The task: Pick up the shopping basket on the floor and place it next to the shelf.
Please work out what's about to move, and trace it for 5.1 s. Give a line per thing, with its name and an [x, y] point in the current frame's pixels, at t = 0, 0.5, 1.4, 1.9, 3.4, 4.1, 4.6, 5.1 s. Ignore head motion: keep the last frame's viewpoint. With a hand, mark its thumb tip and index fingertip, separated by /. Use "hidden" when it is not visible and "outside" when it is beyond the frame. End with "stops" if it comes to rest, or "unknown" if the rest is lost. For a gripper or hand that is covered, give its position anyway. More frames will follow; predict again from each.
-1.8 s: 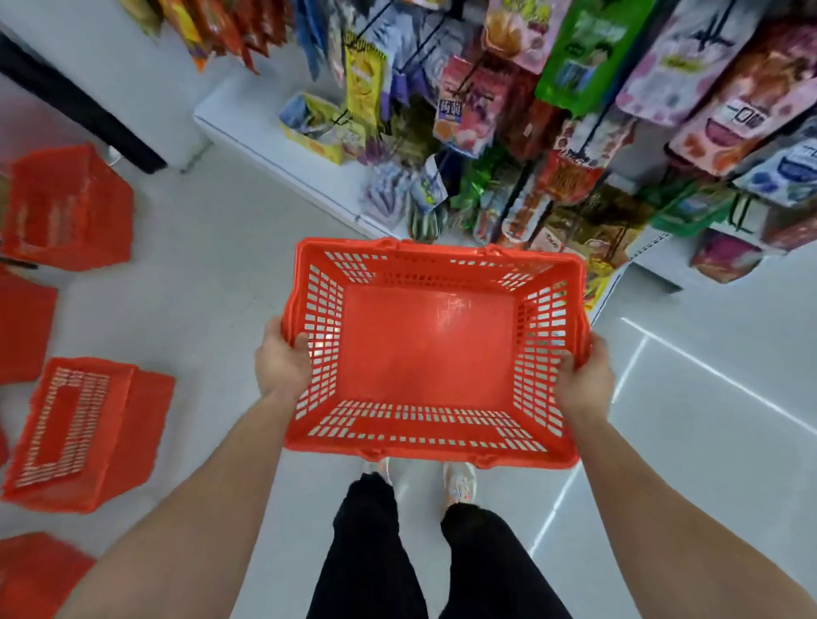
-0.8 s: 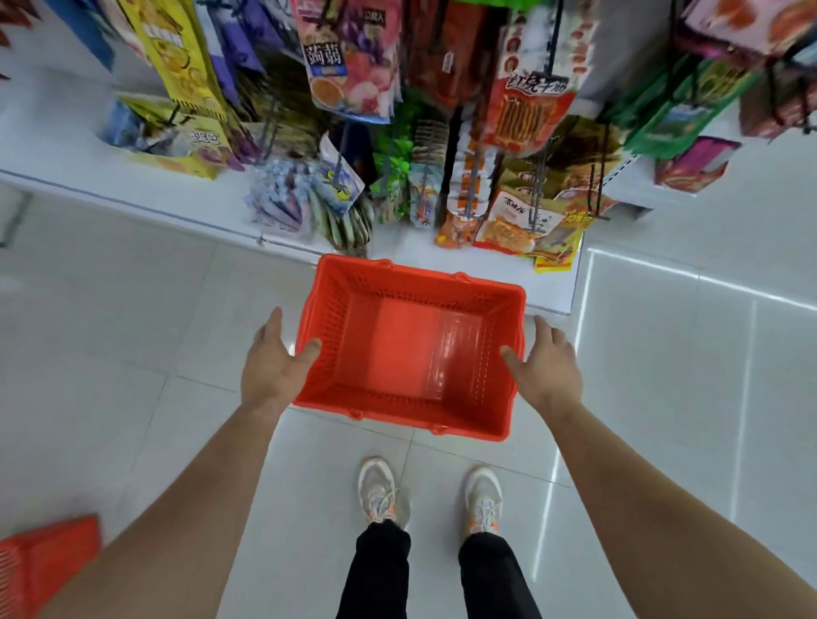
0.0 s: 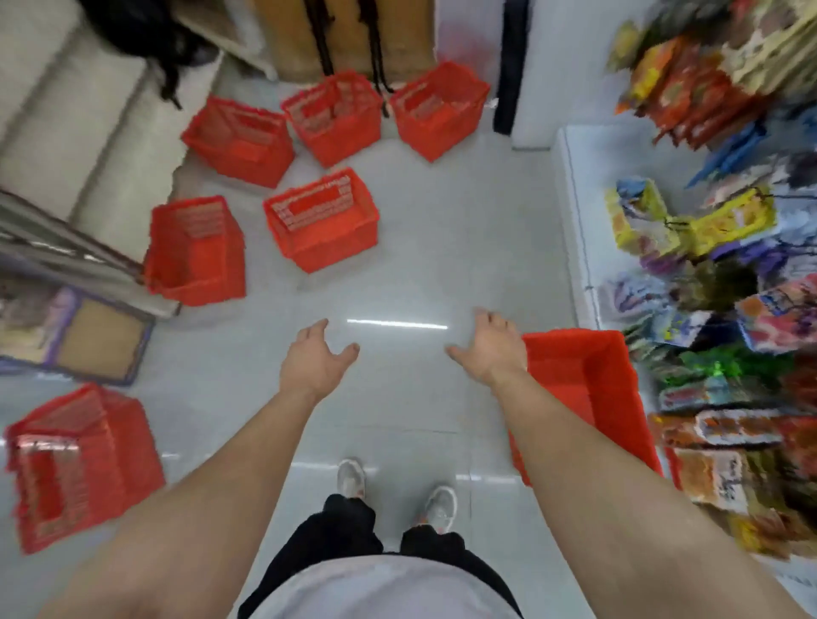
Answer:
red plastic shopping basket: [83, 466] [83, 466] [83, 466] [74, 474] outside [65, 425] [333, 441] [552, 388]
left hand: [354, 345]/[321, 321] outside outside [28, 541]/[25, 579] outside outside [242, 333]/[248, 308] [511, 274]/[518, 264]
right hand: [446, 346]/[478, 311] [44, 462]/[67, 396] outside [18, 437]/[15, 419] outside [159, 445]/[180, 421] [442, 570]/[460, 547] [641, 527]/[663, 525]

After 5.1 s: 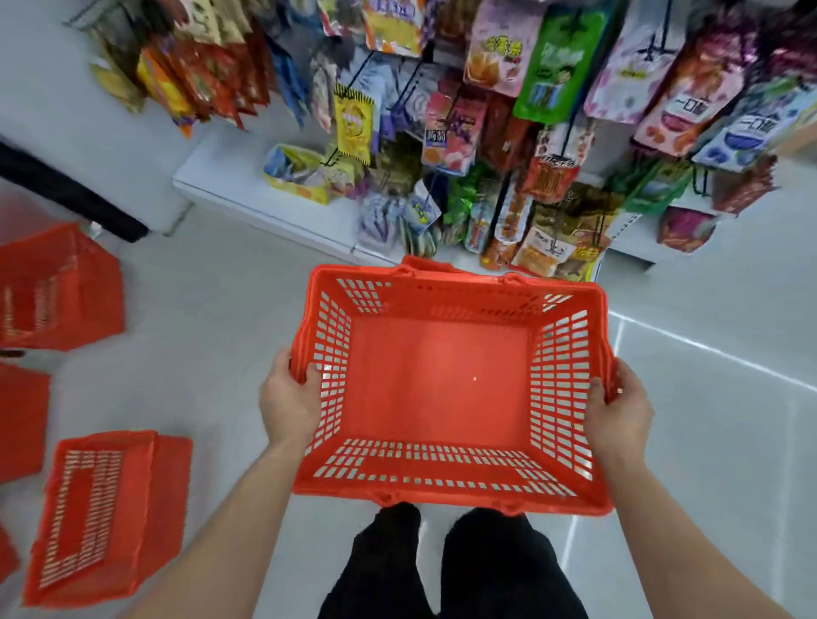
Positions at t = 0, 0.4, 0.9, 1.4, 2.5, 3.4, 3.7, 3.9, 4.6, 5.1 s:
red plastic shopping basket: [449, 385] [474, 309] [462, 311] stops
red plastic shopping basket: [108, 514] [108, 514] [108, 514] [108, 514] [108, 514] [108, 514] [108, 514] [134, 501] [9, 534] outside
left hand: [311, 368]/[302, 352] [379, 284]/[374, 272] [399, 292]/[373, 277] [293, 372]/[251, 366] outside outside [51, 586]/outside [72, 591]/[63, 609] outside outside
right hand: [600, 381]/[603, 361] [574, 320]/[579, 309] [529, 338]/[547, 332] [375, 330]/[385, 297] outside outside [76, 453]/[77, 431] [97, 451]/[92, 435] outside outside

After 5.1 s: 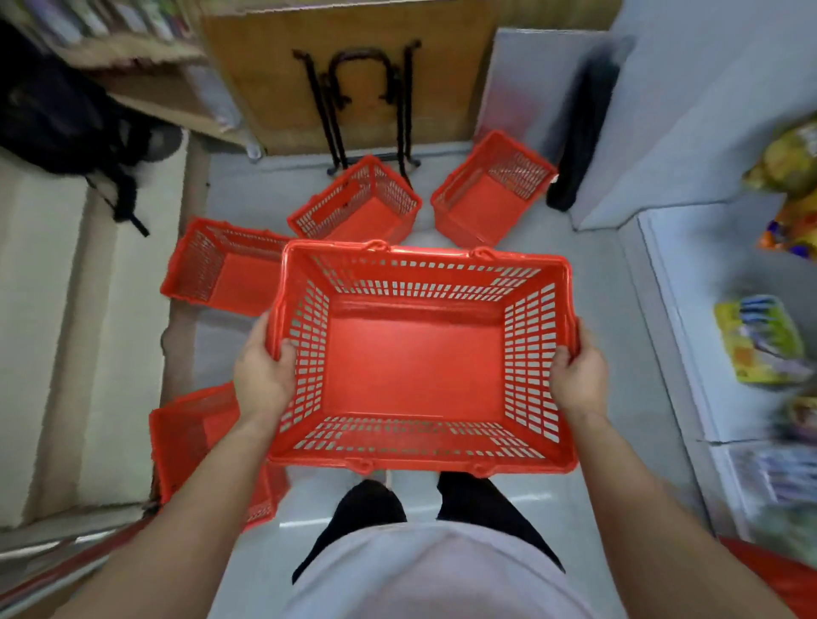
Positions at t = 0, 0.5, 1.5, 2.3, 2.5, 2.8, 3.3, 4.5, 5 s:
red plastic shopping basket: [423, 357] [508, 444] outside outside outside outside stops
left hand: [287, 342]/[272, 314] [425, 347]/[433, 311] outside outside outside outside outside outside [135, 568]/[93, 586]
right hand: [564, 350]/[574, 318] outside outside outside outside outside outside outside/[367, 587] [200, 449]/[203, 396]

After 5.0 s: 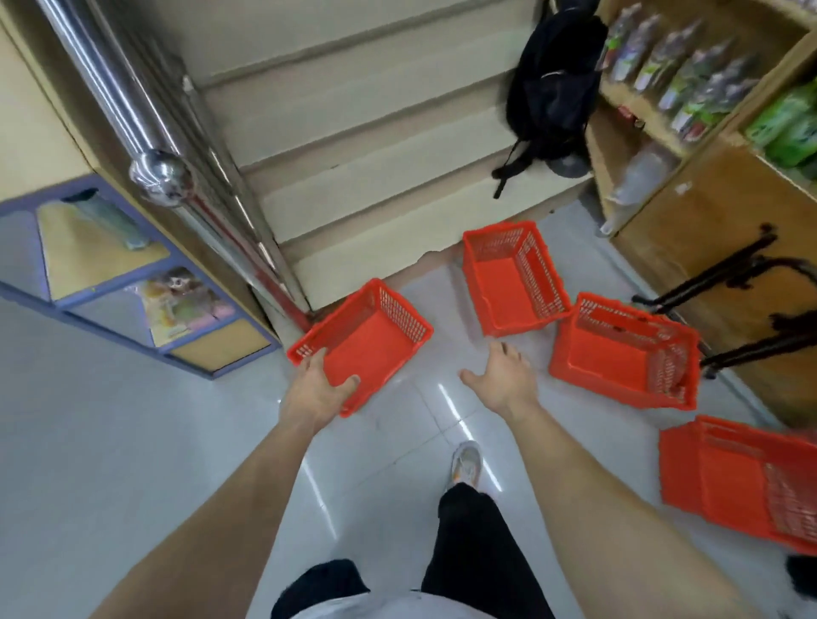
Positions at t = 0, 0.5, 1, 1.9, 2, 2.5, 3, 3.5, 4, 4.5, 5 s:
red plastic shopping basket: [363, 345] [363, 345] [363, 345] [352, 382] [345, 406] outside outside outside outside outside outside
left hand: [357, 374]/[325, 348] [350, 333]/[319, 334] [335, 371]/[305, 381] [313, 477]/[281, 485] [322, 536]/[281, 553] outside outside outside outside outside outside
right hand: [461, 371]/[491, 345] [426, 289]/[437, 267] [402, 314]/[407, 296] [389, 280]/[378, 270] [375, 288]/[364, 280] [225, 553]/[207, 552] outside unknown

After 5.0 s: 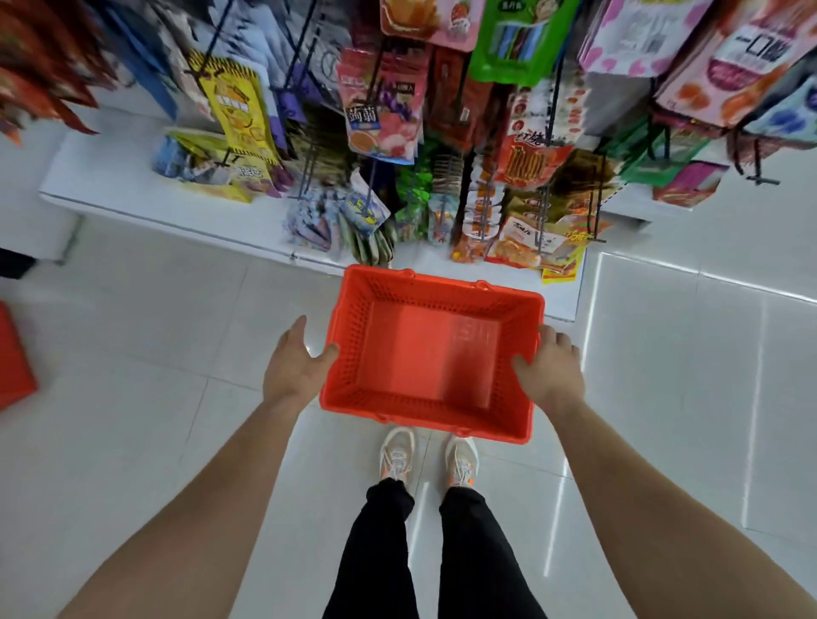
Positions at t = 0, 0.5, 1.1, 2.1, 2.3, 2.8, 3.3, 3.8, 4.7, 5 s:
left hand: [335, 343]/[299, 317] [153, 564]/[68, 556] outside outside outside outside outside outside outside outside
right hand: [518, 356]/[540, 330] [286, 454]/[286, 360] outside outside outside outside outside outside outside outside

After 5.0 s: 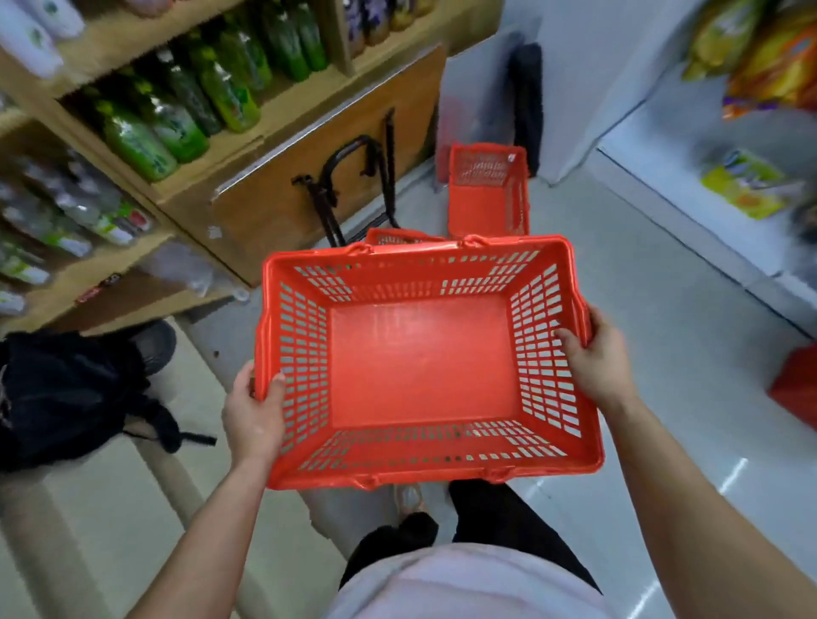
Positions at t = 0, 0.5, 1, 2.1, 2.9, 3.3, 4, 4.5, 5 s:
red plastic shopping basket: [428, 361] [634, 398] outside outside outside outside [807, 397] stops
left hand: [278, 374]/[266, 362] [523, 306]/[516, 286] outside outside outside outside outside outside outside
right hand: [559, 329]/[567, 304] outside outside outside outside outside outside outside outside

